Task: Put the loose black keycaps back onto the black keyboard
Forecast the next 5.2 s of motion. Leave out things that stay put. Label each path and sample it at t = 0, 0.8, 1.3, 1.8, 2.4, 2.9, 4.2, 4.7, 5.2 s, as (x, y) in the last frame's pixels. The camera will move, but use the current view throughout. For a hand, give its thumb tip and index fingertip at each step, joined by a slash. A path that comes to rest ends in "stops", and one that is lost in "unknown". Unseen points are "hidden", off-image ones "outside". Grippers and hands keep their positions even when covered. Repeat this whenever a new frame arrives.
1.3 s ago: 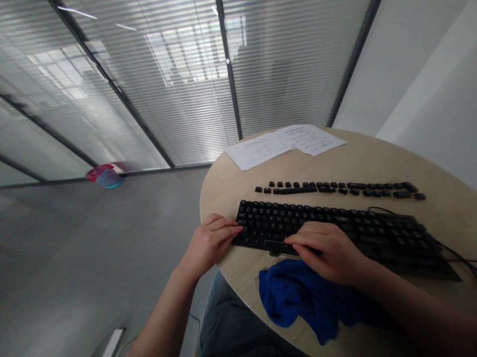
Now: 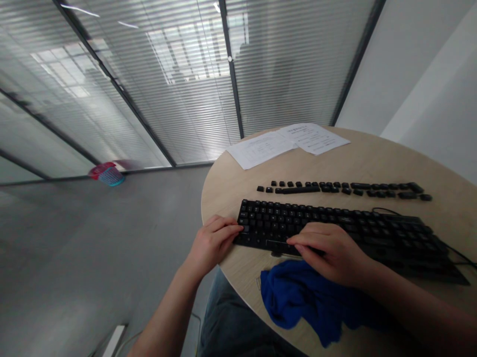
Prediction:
left hand: (236, 232)/(244, 230) (236, 230)/(245, 232) (238, 231)/(244, 228) (238, 230)/(243, 226) (238, 230)/(245, 227) (239, 231)/(246, 230) (235, 239)/(249, 230) (240, 246)/(253, 235) (237, 244)/(245, 232)
right hand: (300, 245)/(288, 247) (300, 247)/(289, 247) (298, 244)/(288, 246) (302, 243)/(291, 246) (303, 246)/(292, 248) (303, 247)/(292, 248) (301, 241)/(291, 242) (296, 241)/(287, 241) (280, 225)/(272, 222)

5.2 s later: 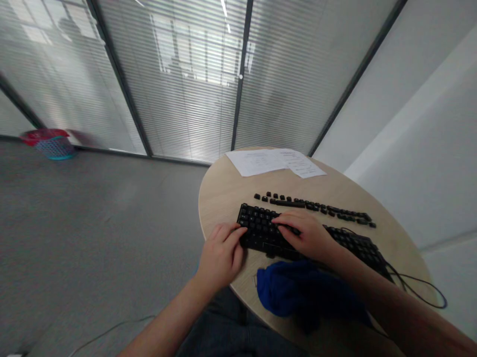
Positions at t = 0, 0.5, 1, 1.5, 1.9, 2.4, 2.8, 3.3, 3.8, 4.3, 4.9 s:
small black keycap: (269, 194) (269, 194) (269, 194) (267, 192) (258, 229) (253, 233) (253, 232) (253, 233) (253, 235) hidden hidden
left hand: (238, 241)/(247, 230) (236, 238)/(241, 229) (238, 237)/(244, 230) (240, 237)/(244, 231) (243, 238)/(243, 227) (244, 240)/(245, 230) (243, 240)/(245, 230) (243, 239)/(244, 230) (243, 239)/(245, 231) (259, 251)/(260, 236) (259, 253)/(264, 241)
right hand: (281, 227)/(273, 225) (265, 227)/(255, 227) (277, 190)/(274, 189) (270, 192)/(267, 192) (261, 230)/(258, 229) (255, 236)/(254, 237) (256, 235)/(254, 237) (257, 235)/(254, 236) (256, 237)/(253, 238) (282, 200)/(276, 199) (277, 196)/(274, 195)

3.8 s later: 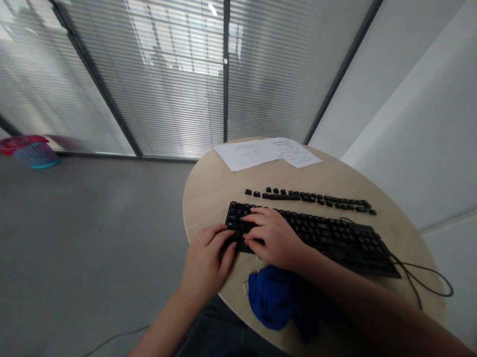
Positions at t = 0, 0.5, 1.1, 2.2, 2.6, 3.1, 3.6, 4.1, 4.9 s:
small black keycap: (268, 189) (268, 189) (267, 189) (253, 237) (253, 234) hidden hidden hidden hidden
small black keycap: (276, 190) (276, 190) (276, 190) (276, 190) (276, 190) (276, 190) (276, 190) (273, 188) (259, 232)
left hand: (231, 244)/(233, 234) (249, 256)/(250, 239) (250, 258)/(254, 244) (247, 255)/(254, 246) (247, 255)/(255, 240) (245, 253)/(254, 236) (242, 252)/(253, 239) (245, 253)/(256, 239) (247, 247)/(255, 237)
right hand: (246, 240)/(244, 240) (273, 196)/(267, 196) (270, 191)/(267, 190) (256, 238)/(253, 239) (258, 238)/(248, 216) (275, 215)/(264, 205) (280, 188)/(277, 187) (276, 188)/(274, 187) (267, 239)/(259, 232)

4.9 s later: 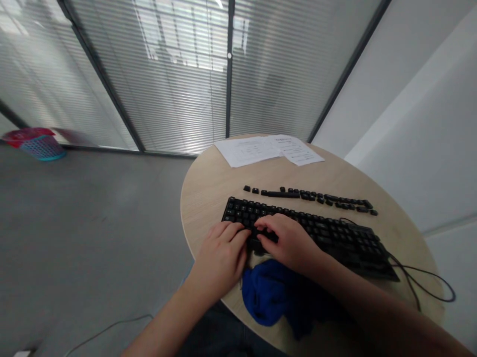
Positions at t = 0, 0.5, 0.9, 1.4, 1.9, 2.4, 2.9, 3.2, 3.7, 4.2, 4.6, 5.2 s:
small black keycap: (282, 188) (282, 188) (282, 188) (282, 188) (282, 188) (282, 188) (280, 183) (274, 217) (264, 235) stops
left hand: (243, 244)/(251, 234) (241, 240)/(250, 234) (245, 243)/(258, 234) (247, 243)/(258, 233) (247, 243)/(260, 232) (248, 243)/(259, 233) (247, 244)/(259, 233) (250, 244)/(259, 234) (248, 244)/(259, 235) (249, 246)/(262, 235) stops
right hand: (263, 236)/(256, 229) (263, 235)/(254, 221) (262, 235)/(252, 217) (277, 216)/(267, 210) (293, 187)/(287, 184) (286, 189)/(285, 186) (283, 184)/(281, 181) (278, 218)/(275, 215) (267, 238)/(264, 238) (264, 236)/(264, 233) stops

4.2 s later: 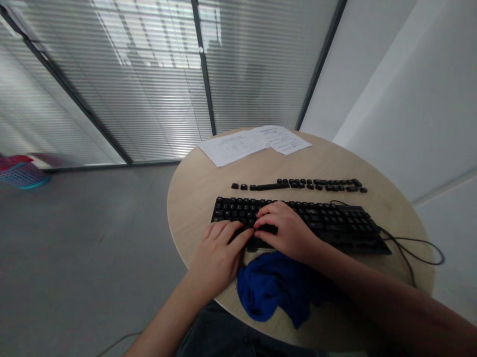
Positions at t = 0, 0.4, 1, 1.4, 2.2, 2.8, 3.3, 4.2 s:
small black keycap: (279, 180) (279, 180) (279, 180) (279, 180) (279, 180) (279, 180) (277, 178) (265, 229)
right hand: (256, 233)/(255, 229) (256, 235)/(254, 229) (258, 233)/(253, 230) (257, 235)/(255, 228) (288, 182)/(282, 180) (282, 179)/(279, 179) (279, 178)/(278, 176) (270, 233)/(265, 227)

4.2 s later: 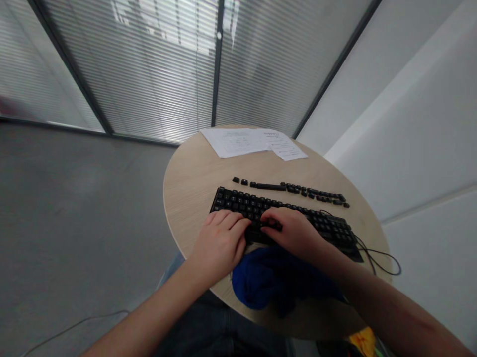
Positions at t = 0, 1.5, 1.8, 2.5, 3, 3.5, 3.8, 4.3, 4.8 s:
small black keycap: (283, 184) (283, 184) (280, 180) (277, 196) (267, 228) stops
left hand: (242, 233)/(250, 224) (245, 228)/(261, 222) (246, 229)/(259, 225) (242, 227)/(255, 230) (244, 228)/(254, 231) (245, 230)/(256, 231) (245, 231)/(261, 227) stops
right hand: (265, 229)/(261, 223) (287, 182)/(284, 180) (284, 180)/(281, 179) (280, 198)/(279, 196) (269, 231)/(266, 229) (270, 229)/(267, 228) (270, 229)/(268, 227) (270, 230)/(267, 228) (274, 229)/(267, 227)

